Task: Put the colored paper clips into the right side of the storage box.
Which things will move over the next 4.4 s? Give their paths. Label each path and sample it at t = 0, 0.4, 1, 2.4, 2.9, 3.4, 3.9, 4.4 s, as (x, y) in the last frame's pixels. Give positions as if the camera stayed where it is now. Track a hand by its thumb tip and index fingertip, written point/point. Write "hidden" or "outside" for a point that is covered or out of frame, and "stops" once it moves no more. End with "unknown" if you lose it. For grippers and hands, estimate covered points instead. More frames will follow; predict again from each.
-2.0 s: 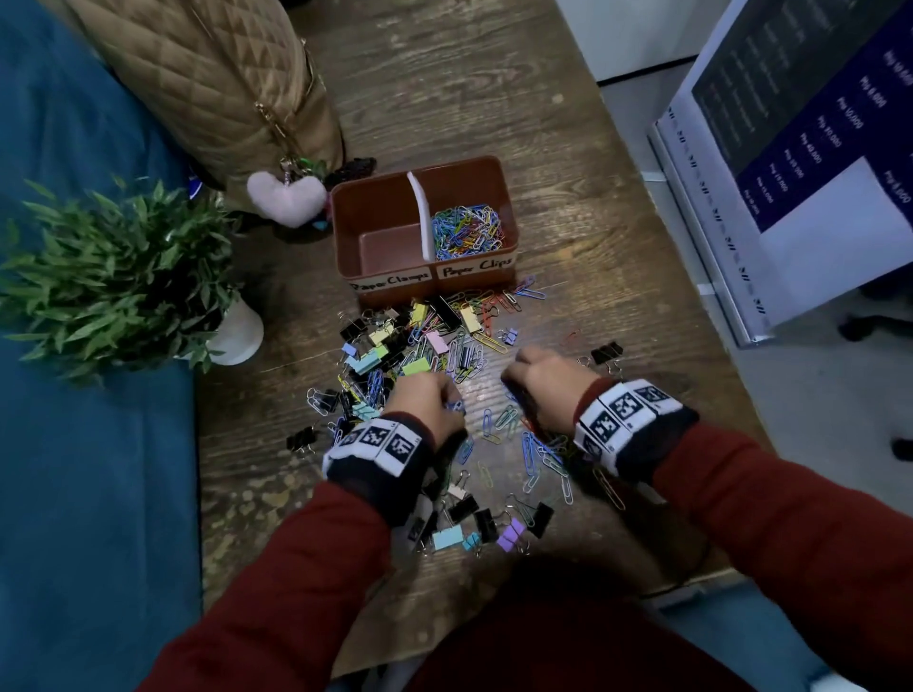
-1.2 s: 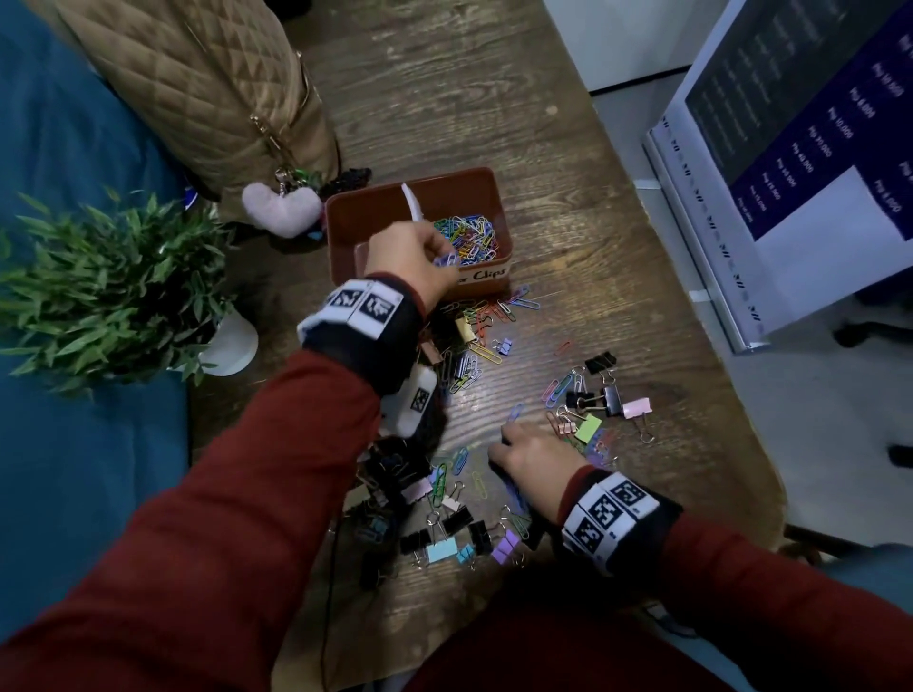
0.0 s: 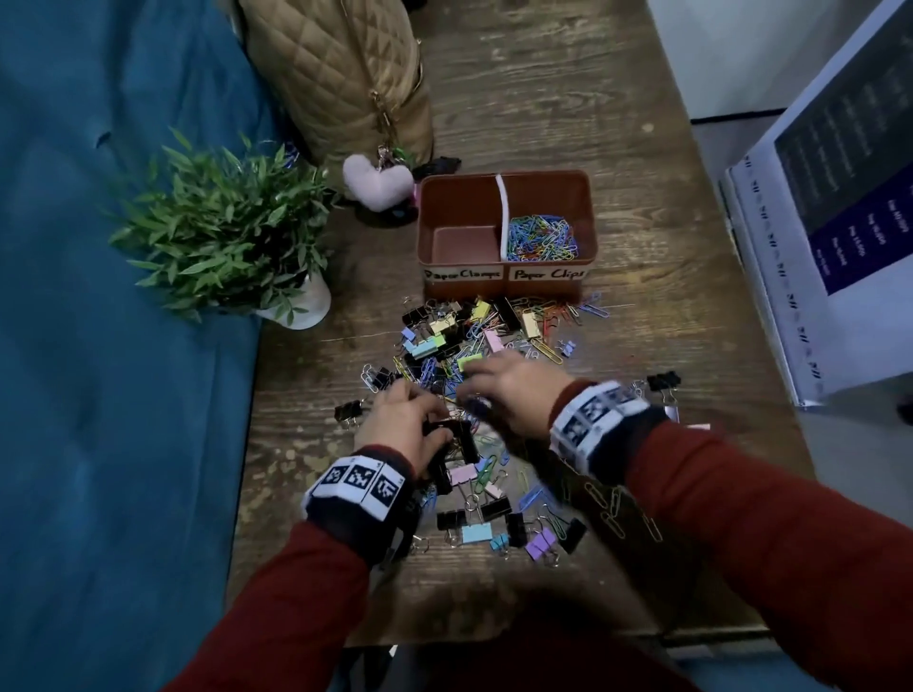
bunch of colored paper clips: hidden hidden hidden (600, 490) (586, 481) (568, 457) (544, 432) (534, 436)
left hand: (451, 431)/(446, 411) (467, 423)/(461, 408) (474, 442)/(474, 428) (541, 469)/(543, 436) (587, 519)/(562, 427) (567, 510)/(530, 414) (541, 466)/(518, 407) (530, 463)/(519, 410)
right hand: (493, 410)/(458, 385) (524, 452)/(476, 411) (588, 513)/(574, 493) (704, 499)/(692, 476) (611, 553)/(593, 525) (587, 534)/(599, 455) (558, 461)/(556, 383) (554, 461)/(529, 418)

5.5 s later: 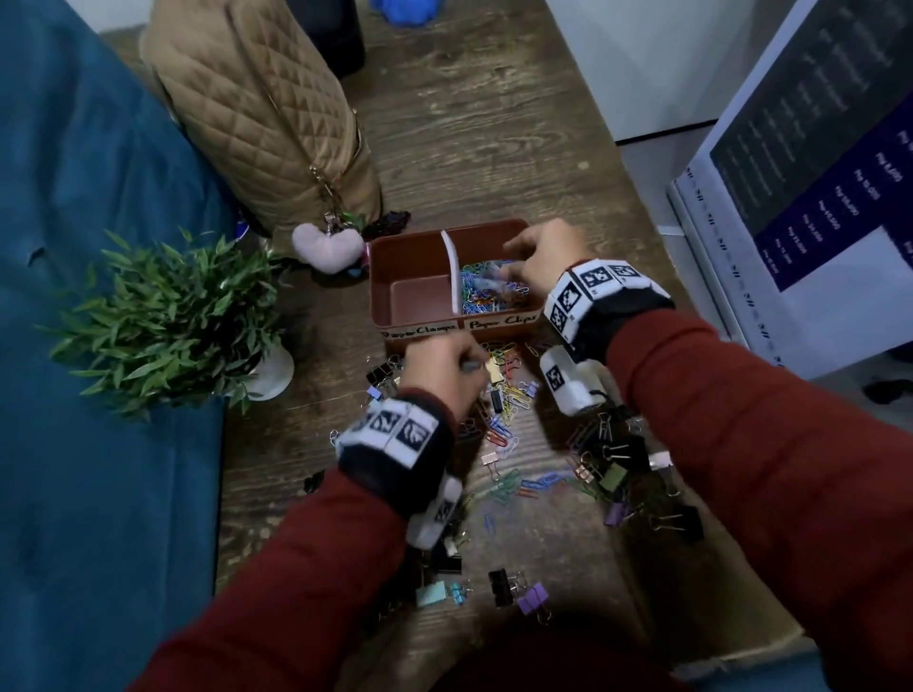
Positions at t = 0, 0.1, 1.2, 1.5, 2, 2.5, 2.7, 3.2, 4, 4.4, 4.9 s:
small bunch of colored paper clips: hidden hidden (489, 475) (486, 484) (500, 481) (513, 260) hidden hidden hidden hidden hidden
left hand: (488, 373)/(492, 366) (492, 318)/(494, 310) (483, 496)/(474, 457) (467, 507)/(461, 486) (463, 491)/(472, 486) (475, 314)/(478, 310) (483, 249)/(485, 242) (418, 342)/(425, 339) (415, 406)/(406, 367) (430, 446)/(425, 396) (445, 386)/(460, 350)
right hand: (499, 272)/(507, 251) (518, 273)/(524, 251) (518, 474)/(504, 461) (493, 517)/(496, 458) (527, 491)/(507, 473) (514, 276)/(520, 274) (507, 251)/(511, 246) (508, 363)/(498, 355) (485, 397)/(460, 348) (516, 451)/(495, 418) (513, 388)/(506, 366)

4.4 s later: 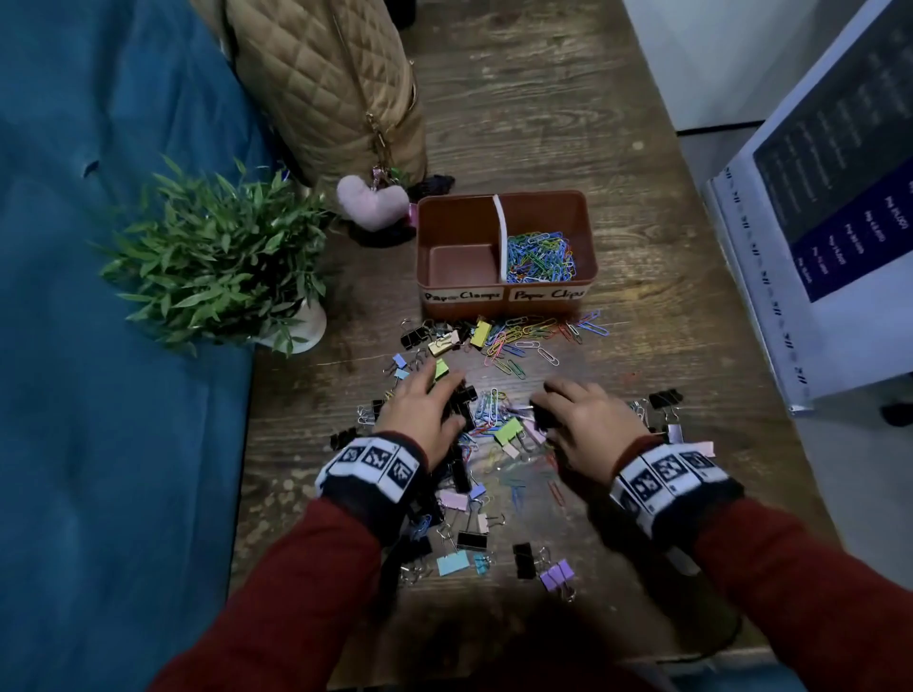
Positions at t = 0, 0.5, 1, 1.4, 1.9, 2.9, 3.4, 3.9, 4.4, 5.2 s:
left hand: (463, 414)/(461, 364) (483, 355)/(501, 321) (461, 377)/(451, 367) (489, 412)/(487, 358) (434, 400)/(438, 394) (502, 401)/(505, 370) (504, 385)/(505, 343) (469, 396)/(465, 368) (422, 391)/(436, 390) (452, 393)/(463, 376)
right hand: (550, 428)/(530, 394) (551, 364)/(544, 343) (512, 389)/(478, 350) (535, 379)/(538, 325) (479, 418)/(458, 366) (556, 271)/(562, 253) (579, 318)/(572, 312) (573, 420)/(564, 397) (596, 445)/(601, 445) (548, 378)/(542, 336)

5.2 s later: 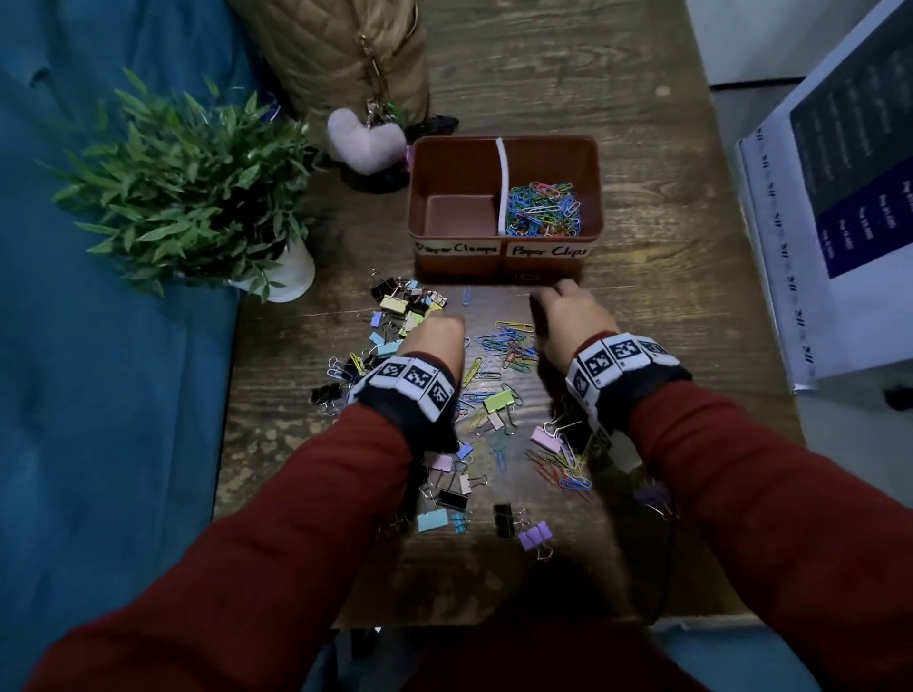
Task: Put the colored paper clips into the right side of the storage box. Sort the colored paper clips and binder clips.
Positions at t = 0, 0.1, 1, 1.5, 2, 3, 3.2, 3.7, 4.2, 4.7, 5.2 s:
lime green binder clip: (498, 401) (498, 401) (498, 401) (498, 401) (498, 401) (498, 401) (498, 401) (498, 401) (498, 401) (498, 401) (553, 392)
bunch of blue and yellow paper clips: (508, 347) (507, 345) (505, 364) (570, 191) hidden hidden hidden hidden hidden hidden hidden
left hand: (440, 350)/(453, 333) (454, 349)/(465, 339) (492, 362)/(490, 349) (489, 358)/(496, 345) (486, 322)/(482, 318) (465, 312)/(478, 294) (457, 333)/(464, 331) (472, 398)/(467, 386) (474, 395)/(483, 395) (530, 191)/(537, 179) (450, 338)/(461, 329)
right hand: (541, 339)/(538, 296) (537, 340)/(524, 315) (527, 360)/(516, 352) (561, 216)/(566, 201) (561, 315)/(542, 296) (523, 368)/(506, 354) (523, 370)/(512, 366) (531, 409)/(502, 385) (543, 398)/(523, 393) (551, 176)/(550, 153) (523, 419)/(490, 406)

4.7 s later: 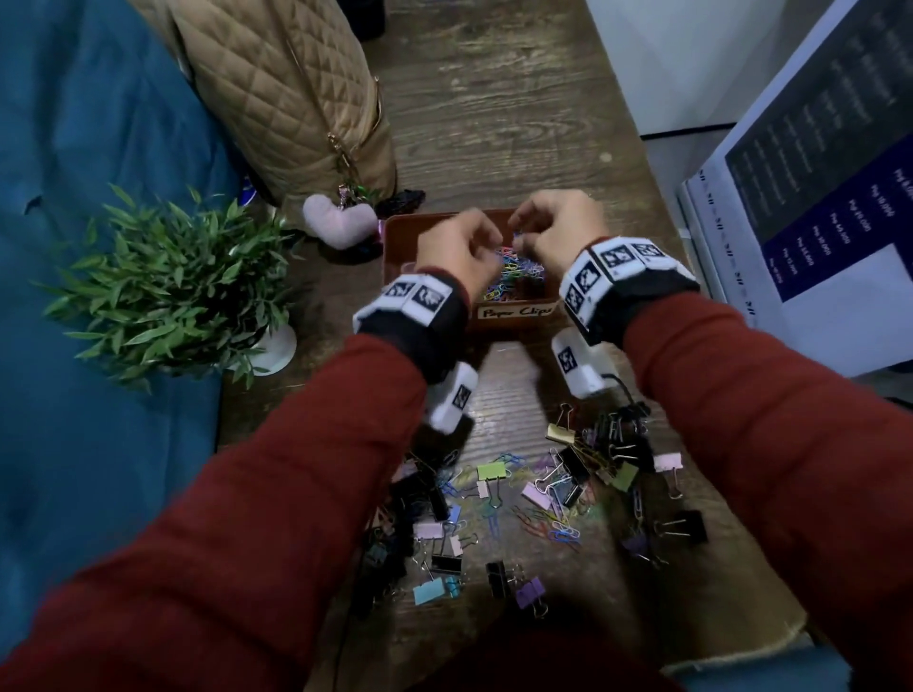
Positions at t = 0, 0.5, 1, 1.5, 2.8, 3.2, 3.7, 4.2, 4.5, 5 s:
lime green binder clip: (491, 469) (536, 454) (582, 437) (630, 420) (615, 395) stops
pale yellow binder clip: (561, 434) (561, 434) (561, 434) (561, 434) (561, 434) (559, 410) (555, 360) stops
small black binder clip: hidden hidden hidden hidden (539, 387) (532, 369) (524, 349) stops
left hand: (494, 264)/(499, 254) (431, 402)/(441, 393) (432, 498)/(432, 462) (418, 472)/(424, 474) (529, 392)/(536, 381) (555, 409)/(559, 394) (558, 422)/(571, 412) (525, 430)/(526, 424) (539, 440)/(542, 431) (530, 409)/(543, 395)
right hand: (512, 248)/(509, 229) (508, 475)/(475, 464) (516, 490)/(506, 469) (609, 424)/(640, 405) (623, 424)/(623, 419) (602, 436)/(605, 421) (607, 430)/(586, 406) (593, 505)/(581, 485) (600, 496)/(577, 457) (595, 481)/(583, 442)

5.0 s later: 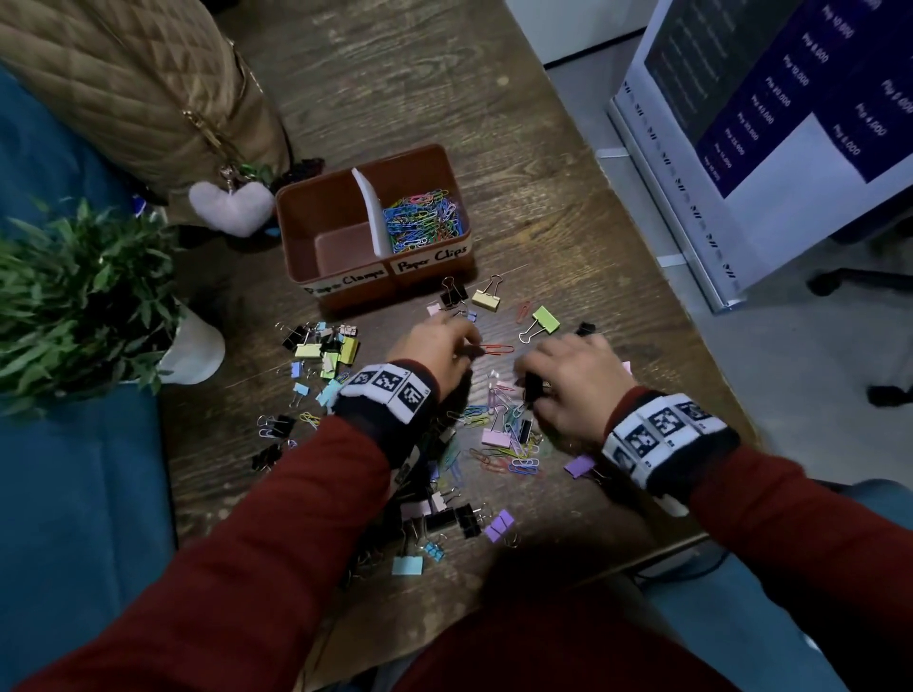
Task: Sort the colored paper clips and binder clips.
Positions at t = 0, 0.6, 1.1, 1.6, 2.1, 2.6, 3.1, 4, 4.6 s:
lime green binder clip: (545, 320) (545, 320) (545, 320) (529, 326) (541, 319) (549, 340) (556, 334) (561, 314) (561, 314)
large black binder clip: (532, 385) (614, 302) (604, 318) stops
left hand: (466, 352)/(477, 336) (532, 353)/(554, 332) (513, 368)/(560, 325) (533, 359)/(538, 353) (544, 369)/(518, 342) (524, 349)/(529, 345) (519, 363)/(514, 356) (550, 361)/(549, 357) (575, 383)/(573, 350)
right hand: (541, 407)/(523, 373) (607, 318)/(606, 293) (604, 333)/(597, 308) (586, 412)/(580, 398) (582, 404)/(587, 369) (552, 339)/(540, 311) (556, 343)/(548, 310) (585, 362)/(581, 340) (638, 379)/(624, 375)

